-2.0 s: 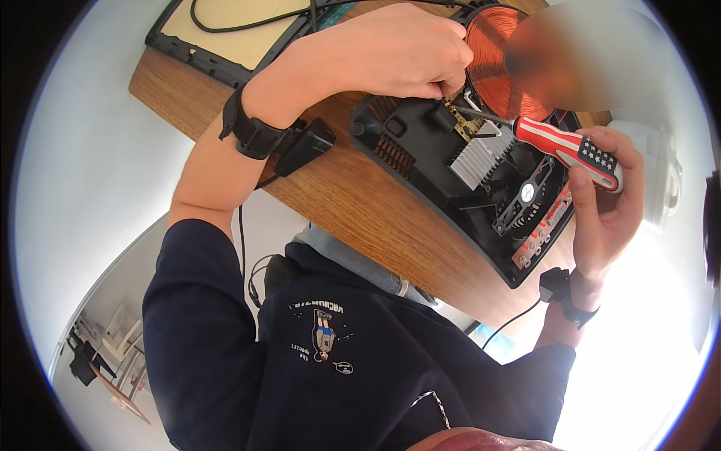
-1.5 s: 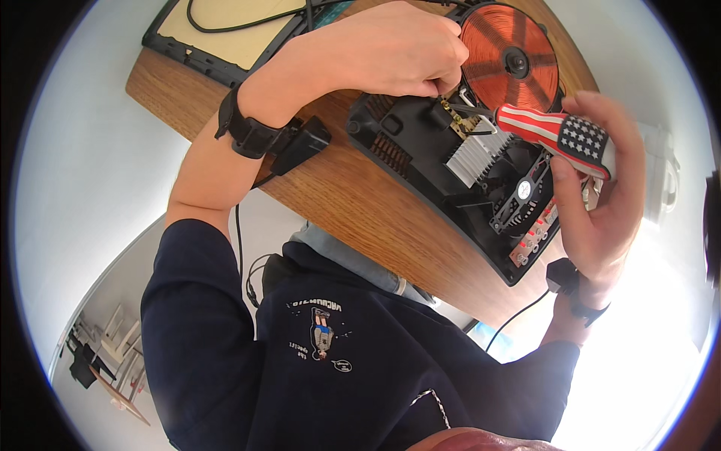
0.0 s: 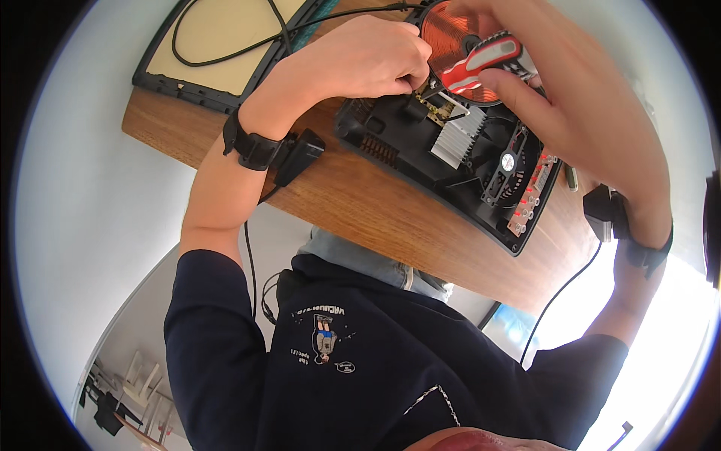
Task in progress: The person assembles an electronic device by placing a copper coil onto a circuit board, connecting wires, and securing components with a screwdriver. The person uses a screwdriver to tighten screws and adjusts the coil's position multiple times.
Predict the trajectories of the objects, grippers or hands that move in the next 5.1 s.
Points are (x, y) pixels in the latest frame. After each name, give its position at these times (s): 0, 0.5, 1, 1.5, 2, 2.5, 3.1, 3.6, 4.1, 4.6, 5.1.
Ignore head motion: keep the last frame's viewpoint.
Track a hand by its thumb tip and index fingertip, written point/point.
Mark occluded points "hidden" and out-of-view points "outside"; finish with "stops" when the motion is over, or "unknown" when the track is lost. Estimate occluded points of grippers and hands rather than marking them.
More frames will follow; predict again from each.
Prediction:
screwdriver with stars-and-stripes handle: (470, 69) (474, 76) (476, 81) (475, 78) (492, 79) (482, 83) (488, 82) (489, 75) (490, 83) (572, 122) (605, 145)
left hand: (408, 85)/(403, 79) (404, 83)/(401, 82) (405, 84)/(401, 82) (412, 85)/(407, 80) (413, 82)/(406, 80) (406, 81)/(397, 79) (402, 83)/(395, 80) (404, 82)/(398, 80) (414, 87)/(413, 80) (404, 84)/(402, 81) (412, 45)/(421, 41)
right hand: (486, 79)/(486, 12) (500, 82)/(492, 5) (481, 68)/(484, 14) (490, 87)/(475, 26) (499, 64)/(496, 21) (499, 71)/(502, 29) (484, 74)/(495, 11) (504, 79)/(500, 11) (499, 82)/(519, 67) (464, 59)/(487, 38) (653, 166)/(639, 141)

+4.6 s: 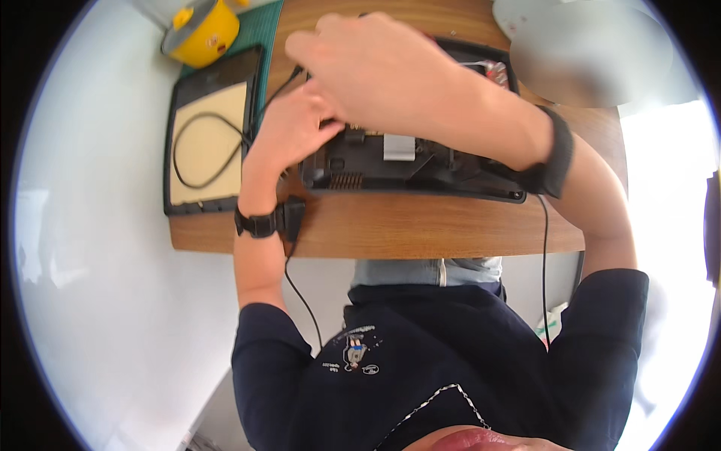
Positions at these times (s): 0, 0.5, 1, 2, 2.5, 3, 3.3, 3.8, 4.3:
screwdriver with stars-and-stripes handle: (447, 60) (523, 45) (515, 103) (496, 101) (502, 170) (485, 159) (467, 181) (432, 182) (439, 185)
round copper induction coil: (350, 70) (370, 60) (365, 61) (359, 50) (375, 95) (366, 110) (376, 110) (378, 113) (385, 114)
left hand: (339, 124)/(337, 122) (320, 95)/(323, 87) (291, 49)/(296, 44) (317, 30)/(314, 40) (343, 54)/(338, 61) (355, 67)/(342, 71) (355, 65)/(345, 64) (354, 75)/(348, 68) (347, 106)/(331, 83)
right hand: (334, 90)/(334, 64) (576, 22)/(551, 12) (481, 67)/(470, 62) (472, 48)/(455, 47) (469, 138)/(459, 124) (464, 156)/(455, 139) (463, 188)/(442, 162) (457, 175)/(424, 145) (459, 178)/(429, 147)

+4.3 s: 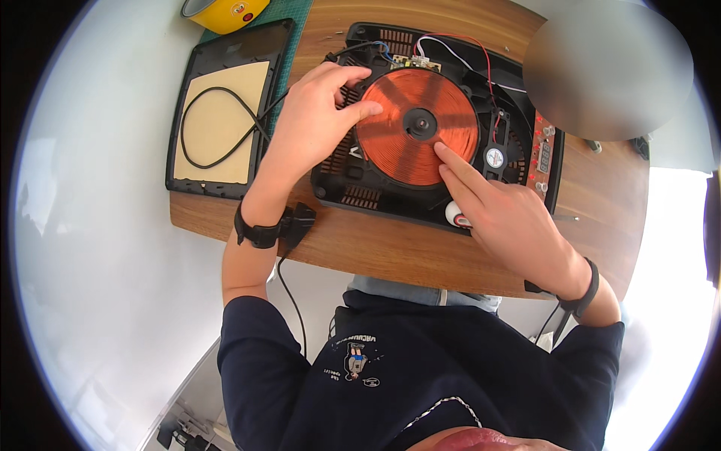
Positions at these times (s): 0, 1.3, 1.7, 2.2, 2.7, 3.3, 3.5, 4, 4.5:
screwdriver with stars-and-stripes handle: (461, 216) (461, 211) (458, 195) (464, 193) (508, 152) (513, 151) (516, 153) (507, 157) (507, 158)
left hand: (377, 109)/(363, 78) (388, 95)/(373, 73) (387, 94)/(376, 70) (380, 104)/(377, 69) (376, 167)/(388, 66) (371, 166)/(376, 62) (367, 164)/(379, 66) (363, 164)/(386, 96) (371, 168)/(385, 109)
right hand: (484, 213)/(459, 173) (474, 211)/(453, 168) (474, 200)/(452, 155) (473, 198)/(454, 157) (493, 157)/(487, 111) (491, 159)/(489, 114) (492, 163)/(489, 116) stops

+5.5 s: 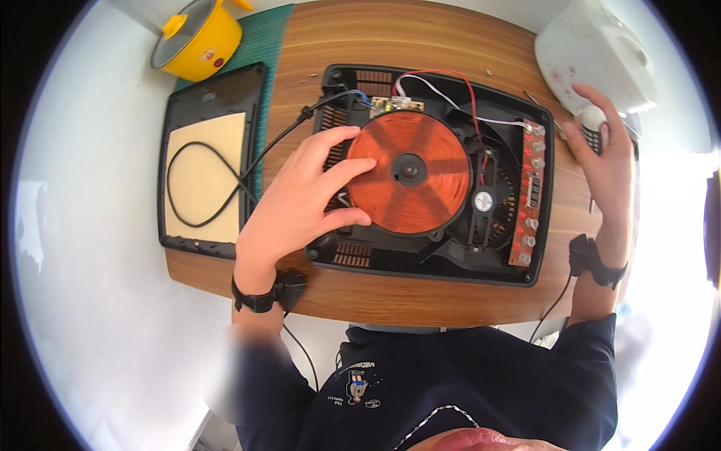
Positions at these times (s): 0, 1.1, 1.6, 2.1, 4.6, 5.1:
screwdriver with stars-and-stripes handle: (591, 141) (657, 182) (661, 190) (660, 197) hidden (383, 73)
left hand: (367, 218)/(368, 165) (303, 70)/(305, 65) (302, 63)/(302, 59) (410, 36)/(427, 26) (430, 107)/(439, 87) (359, 116)/(352, 106)
right hand: (574, 123)/(577, 87) (684, 134)/(683, 103) (684, 152)/(678, 118) unknown

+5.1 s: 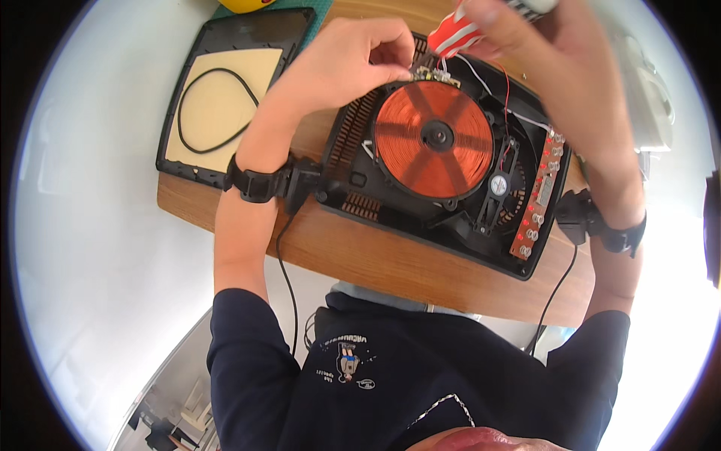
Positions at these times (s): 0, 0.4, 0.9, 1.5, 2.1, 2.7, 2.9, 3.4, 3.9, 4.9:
screwdriver with stars-and-stripes handle: (462, 29) (427, 34) (415, 24) (400, 56) (409, 60) (405, 59) (404, 61) (408, 90) (412, 70) (402, 63)
left hand: (402, 75)/(399, 63) (393, 82)/(388, 73) (390, 77)/(393, 68) outside outside outside outside outside outside (420, 2)/outside
right hand: outside (420, 13)/outside (412, 28)/outside (388, 19)/(437, 2) (470, 198)/(483, 157) (482, 190)/(468, 168) (489, 192)/(474, 175) (484, 191)/(472, 178) (482, 203)/(470, 182) (486, 204)/(455, 183)

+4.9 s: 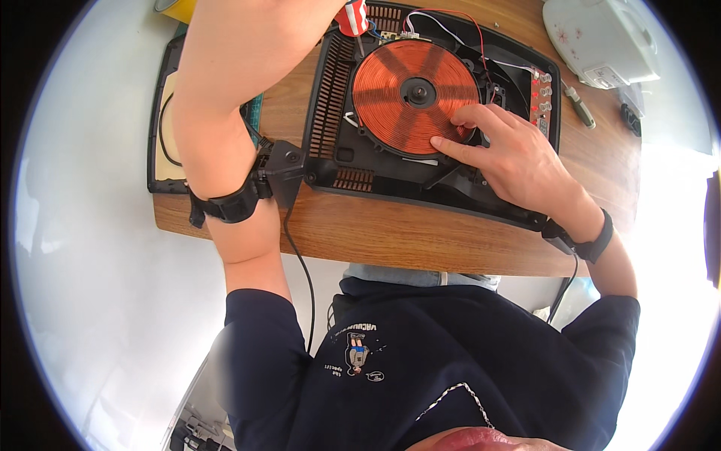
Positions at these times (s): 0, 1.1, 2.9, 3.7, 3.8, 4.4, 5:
screwdriver with stars-and-stripes handle: (353, 19) outside hidden (671, 122) (672, 120) (686, 137) (684, 134)
left hand: outside outside (405, 143)/(438, 92) (368, 76)/(382, 50) (355, 62)/(365, 41) (257, 52)/(245, 45) (259, 26)/(245, 33)
right hand: (484, 156)/(446, 140) (566, 72)/(545, 50) unknown

